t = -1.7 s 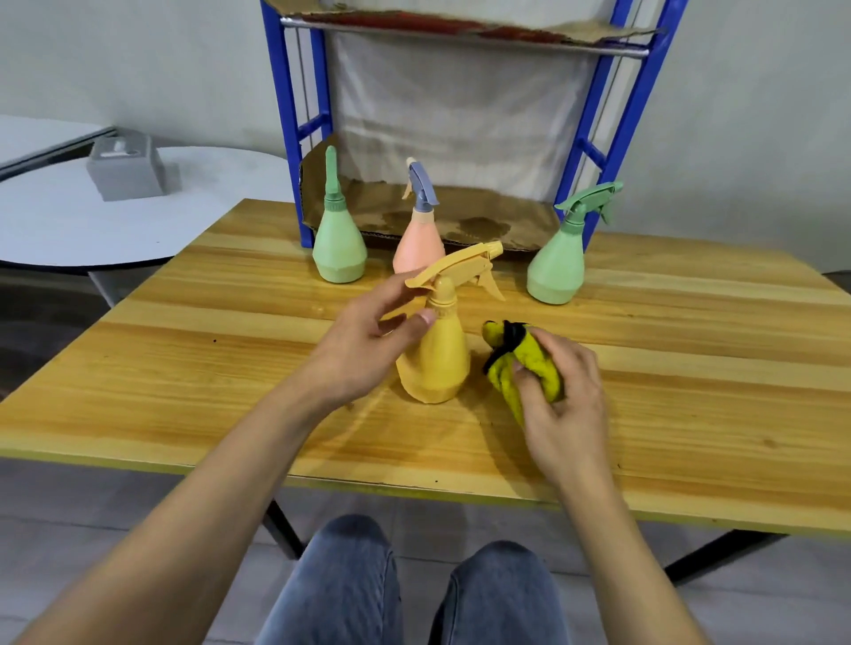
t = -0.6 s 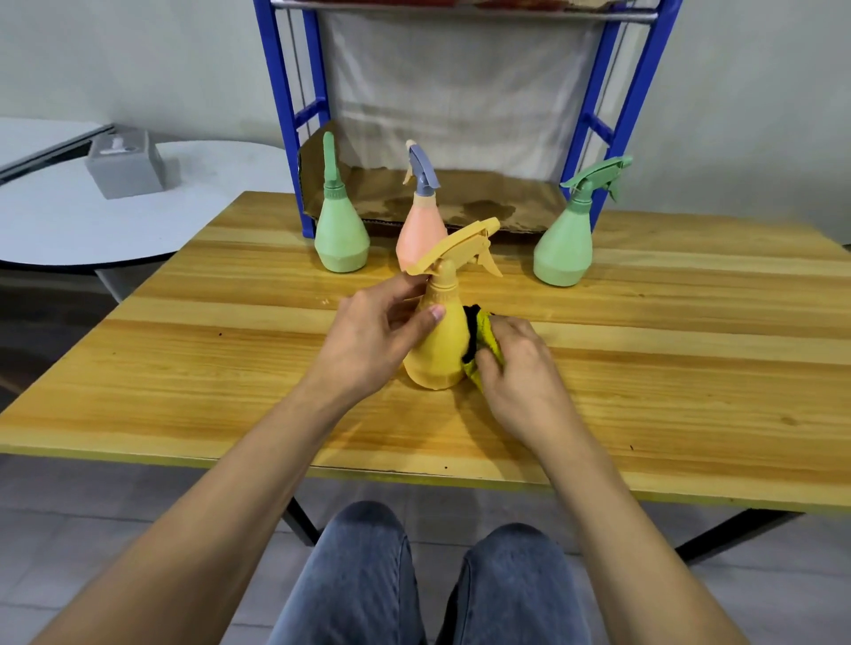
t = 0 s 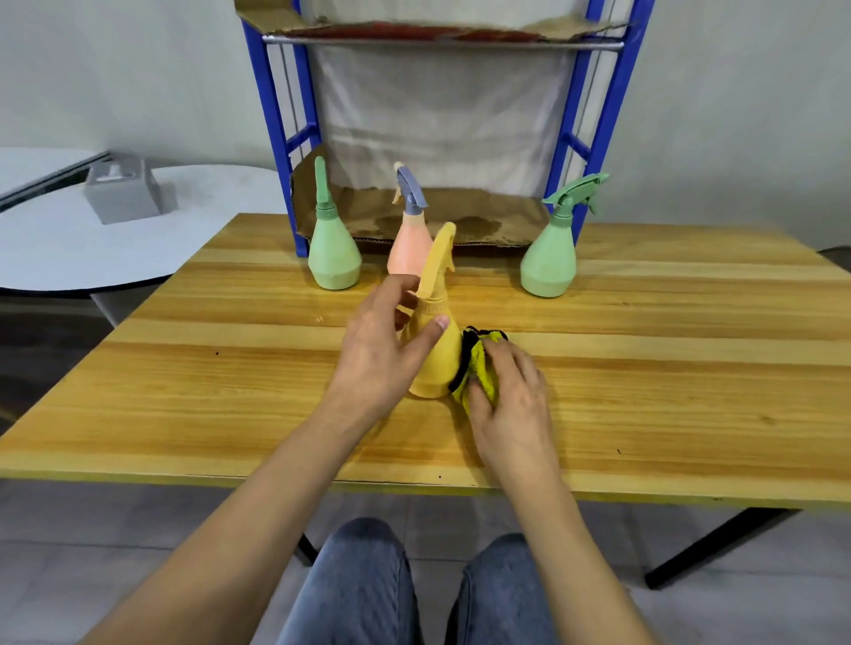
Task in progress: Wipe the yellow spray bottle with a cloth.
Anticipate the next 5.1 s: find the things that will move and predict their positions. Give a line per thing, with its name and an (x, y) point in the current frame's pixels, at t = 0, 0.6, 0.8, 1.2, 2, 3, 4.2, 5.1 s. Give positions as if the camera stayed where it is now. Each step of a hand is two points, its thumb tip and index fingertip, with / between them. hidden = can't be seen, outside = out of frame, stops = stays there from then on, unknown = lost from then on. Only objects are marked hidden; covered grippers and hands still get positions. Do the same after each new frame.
yellow cloth with black trim: (479, 364) (471, 319) (484, 354) (481, 333) (487, 358) (482, 319) (492, 359) (483, 337)
left hand: (444, 317)/(422, 284) (435, 318)/(448, 292) (438, 325)/(436, 291) (444, 324)/(444, 291) (440, 324)/(434, 300) (456, 341)/(446, 302) (458, 335)/(433, 299) (435, 321)/(440, 287)
right hand: (473, 385)/(482, 340) (467, 315)/(469, 288) (479, 360)/(483, 329) (480, 345)/(481, 313) (484, 376)/(492, 340) (481, 327)/(487, 299) (490, 378)/(495, 345) (475, 343)/(475, 314)

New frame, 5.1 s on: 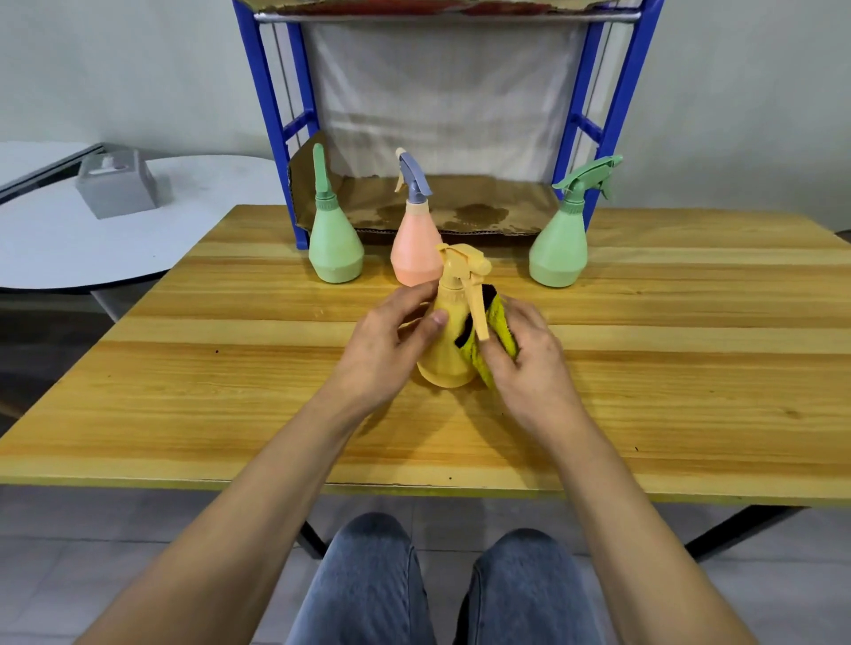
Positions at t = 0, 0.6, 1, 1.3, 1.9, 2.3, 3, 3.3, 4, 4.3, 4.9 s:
yellow spray bottle: (451, 323) (450, 325) (454, 325) (455, 329) (457, 312) (452, 307) (457, 337) (453, 313) (454, 336) (454, 322) (463, 302)
yellow cloth with black trim: (491, 332) (494, 353) (491, 356) (508, 342) (493, 345) (488, 355) (494, 352) (490, 357) (497, 350) (495, 351) (520, 374)
left hand: (440, 316)/(445, 280) (442, 316)/(442, 279) (441, 317)/(437, 279) (451, 321)/(439, 285) (472, 324)/(436, 274) (469, 319)/(430, 288) (453, 359)/(453, 315) (475, 330)/(429, 300) (449, 363)/(450, 310) (470, 349)/(433, 299) (477, 325)/(434, 280)
right hand: (483, 339)/(482, 308) (488, 347)/(487, 319) (483, 361)/(491, 310) (494, 366)/(516, 311) (485, 372)/(506, 321) (477, 380)/(507, 332) (488, 379)/(493, 324) (481, 386)/(506, 329) (489, 377)/(501, 321) (484, 381)/(509, 327) (515, 406)/(532, 340)

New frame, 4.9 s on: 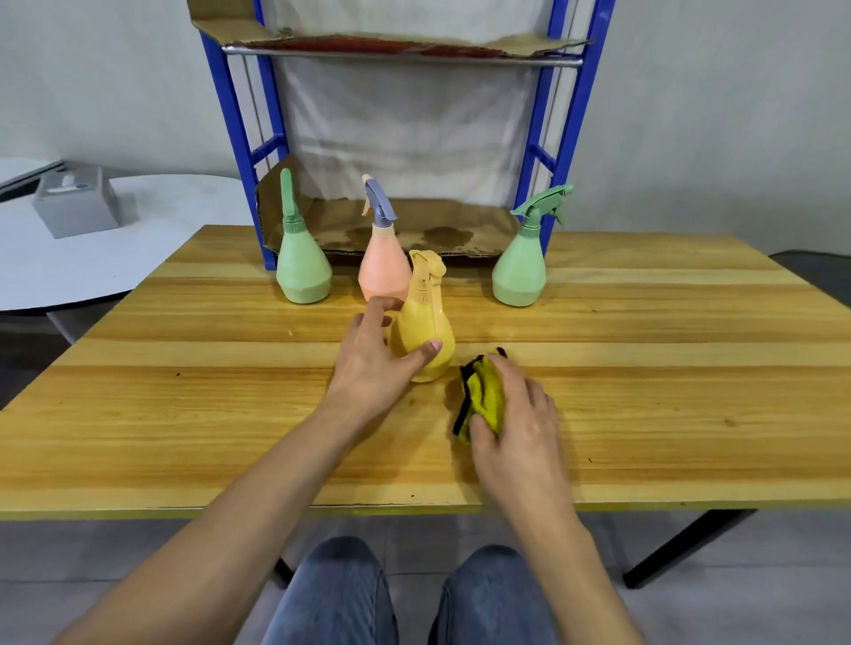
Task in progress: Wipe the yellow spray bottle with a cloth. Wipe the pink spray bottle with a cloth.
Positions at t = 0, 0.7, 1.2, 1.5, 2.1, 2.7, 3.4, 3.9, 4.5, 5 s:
yellow spray bottle: (424, 322) (548, 288) (526, 289) stops
pink spray bottle with blue head: (384, 253) (384, 253) (384, 253) (384, 253) (390, 246) (383, 331) (386, 354) stops
yellow cloth with black trim: (480, 391) (546, 379) (545, 379) (494, 373) (454, 349) (459, 351) (461, 291) (436, 303) (446, 307) (441, 320)
left hand: (439, 344)/(399, 301) (544, 321)/(511, 274) (486, 325)/(471, 283) (410, 294)/(390, 262) (404, 251)/(376, 231) (382, 333)/(373, 296) (387, 353)/(370, 317) stops
right hand: (476, 422)/(491, 358) (531, 405)/(551, 360) (533, 409)/(547, 364) (473, 390)/(488, 352) (439, 363)/(453, 330) (446, 372)/(469, 328) (471, 282)/(486, 252) (416, 308)/(433, 298) (432, 316)/(459, 298) (410, 323)/(436, 299)

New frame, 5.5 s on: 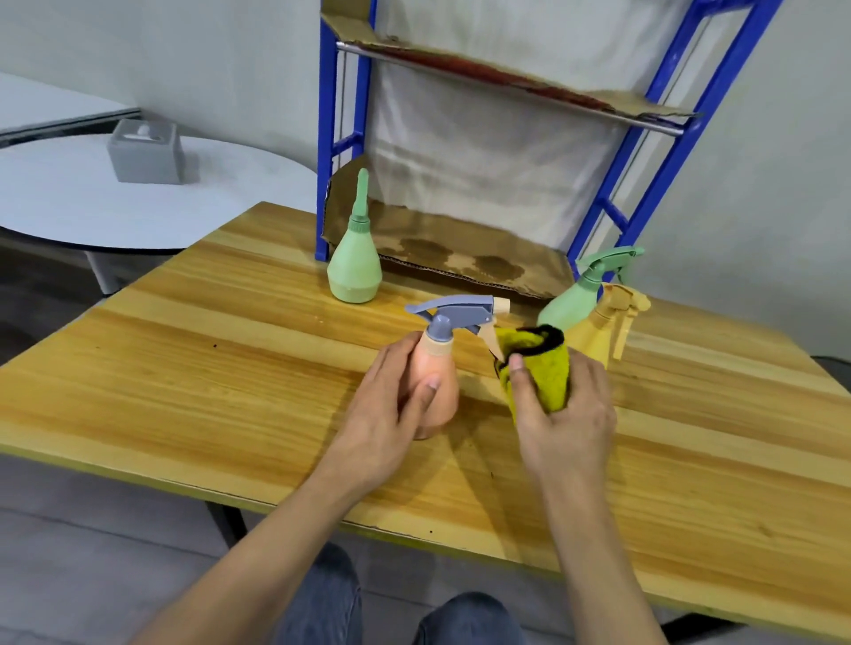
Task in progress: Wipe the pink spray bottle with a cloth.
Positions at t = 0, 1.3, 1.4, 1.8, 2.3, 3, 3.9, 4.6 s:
yellow cloth with black trim: (537, 366) (439, 236) (409, 281) (424, 247) (506, 285) (531, 368) (466, 369) (474, 382)
left hand: (433, 376)/(419, 333) (435, 375)/(425, 335) (436, 374)/(427, 341) (434, 374)/(423, 333) (431, 380)/(422, 336) (433, 378)/(418, 336) (450, 332)/(445, 320) (450, 333)/(448, 318)
right hand: (508, 362)/(528, 349) (410, 248)/(419, 224) (399, 313)/(393, 271) (414, 240)/(423, 230) (497, 265)/(489, 261) (514, 397)/(541, 357) (463, 384)/(472, 356) (472, 379)/(473, 362)

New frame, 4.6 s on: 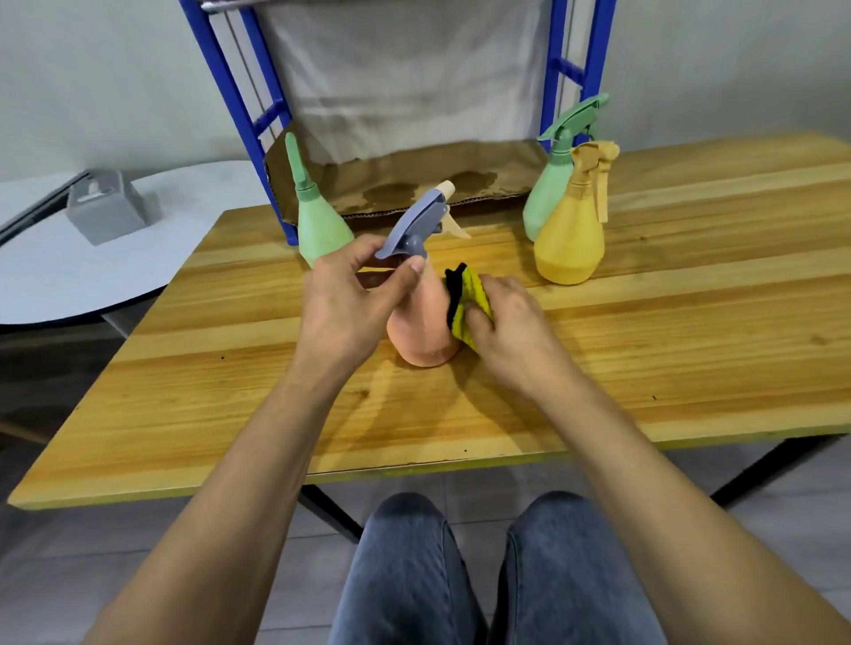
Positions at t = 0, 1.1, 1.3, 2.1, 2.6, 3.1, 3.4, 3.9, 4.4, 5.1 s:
pink spray bottle with blue head: (422, 297) (430, 297) (426, 299) (425, 299) (435, 302) (441, 304) (442, 300) (444, 302) (427, 297) (416, 301)
yellow cloth with black trim: (467, 302) (468, 251) (455, 272) (454, 275) (494, 306) (483, 268) (489, 311) (486, 313) (480, 318) (445, 285)
left hand: (418, 260)/(412, 246) (419, 275)/(425, 245) (423, 274)/(430, 245) (423, 274)/(422, 240) (436, 271)/(411, 252) (422, 291)/(418, 259) (431, 292)/(413, 261) (432, 290)/(412, 257) (429, 284)/(396, 262) (405, 271)/(406, 253)
right hand: (463, 299)/(461, 283) (469, 250)/(468, 240) (455, 286)/(460, 262) (457, 288)/(466, 266) (499, 308)/(498, 290) (482, 270)/(481, 260) (486, 320)/(492, 300) (490, 326)/(496, 304) (482, 330)/(491, 303) (428, 286)/(436, 247)

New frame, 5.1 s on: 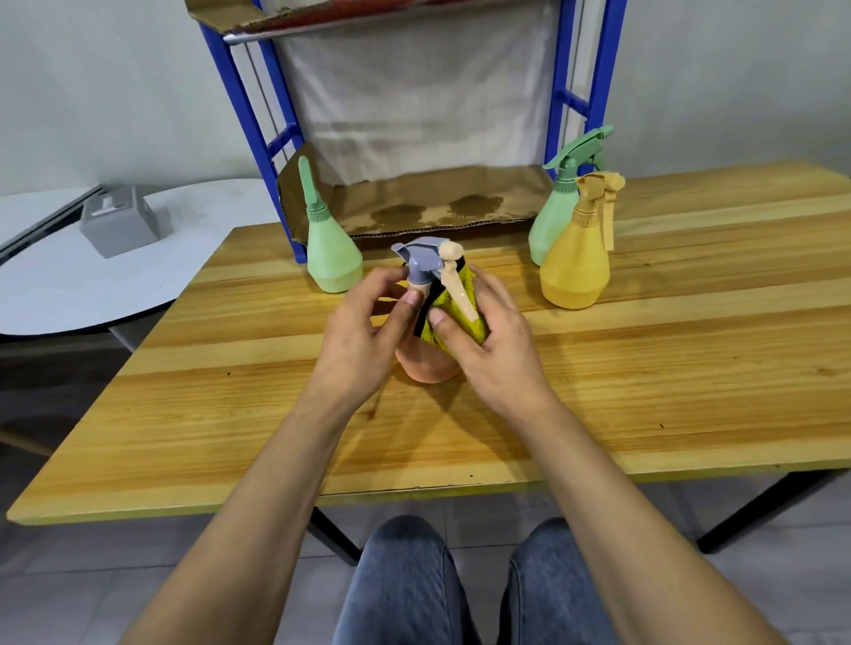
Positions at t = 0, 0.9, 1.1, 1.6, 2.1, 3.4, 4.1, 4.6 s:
pink spray bottle with blue head: (424, 323) (424, 324) (421, 325) (425, 327) (431, 319) (440, 308) (443, 323) (439, 344)
yellow cloth with black trim: (453, 309) (457, 315) (464, 328) (483, 325) (480, 317) (494, 350) (497, 331) (495, 334)
left hand: (414, 294)/(415, 276) (409, 295)/(404, 277) (406, 294)/(401, 276) (421, 344)/(409, 295) (454, 363)/(410, 297) (452, 317)/(417, 305) (448, 341)/(428, 286) (447, 364)/(428, 311)
right hand: (436, 309)/(445, 271) (447, 311)/(445, 287) (459, 343)/(459, 318) (474, 361)/(485, 302) (473, 362)/(471, 306) (474, 393)/(490, 346) (476, 374)/(493, 339) (488, 364)/(483, 327)

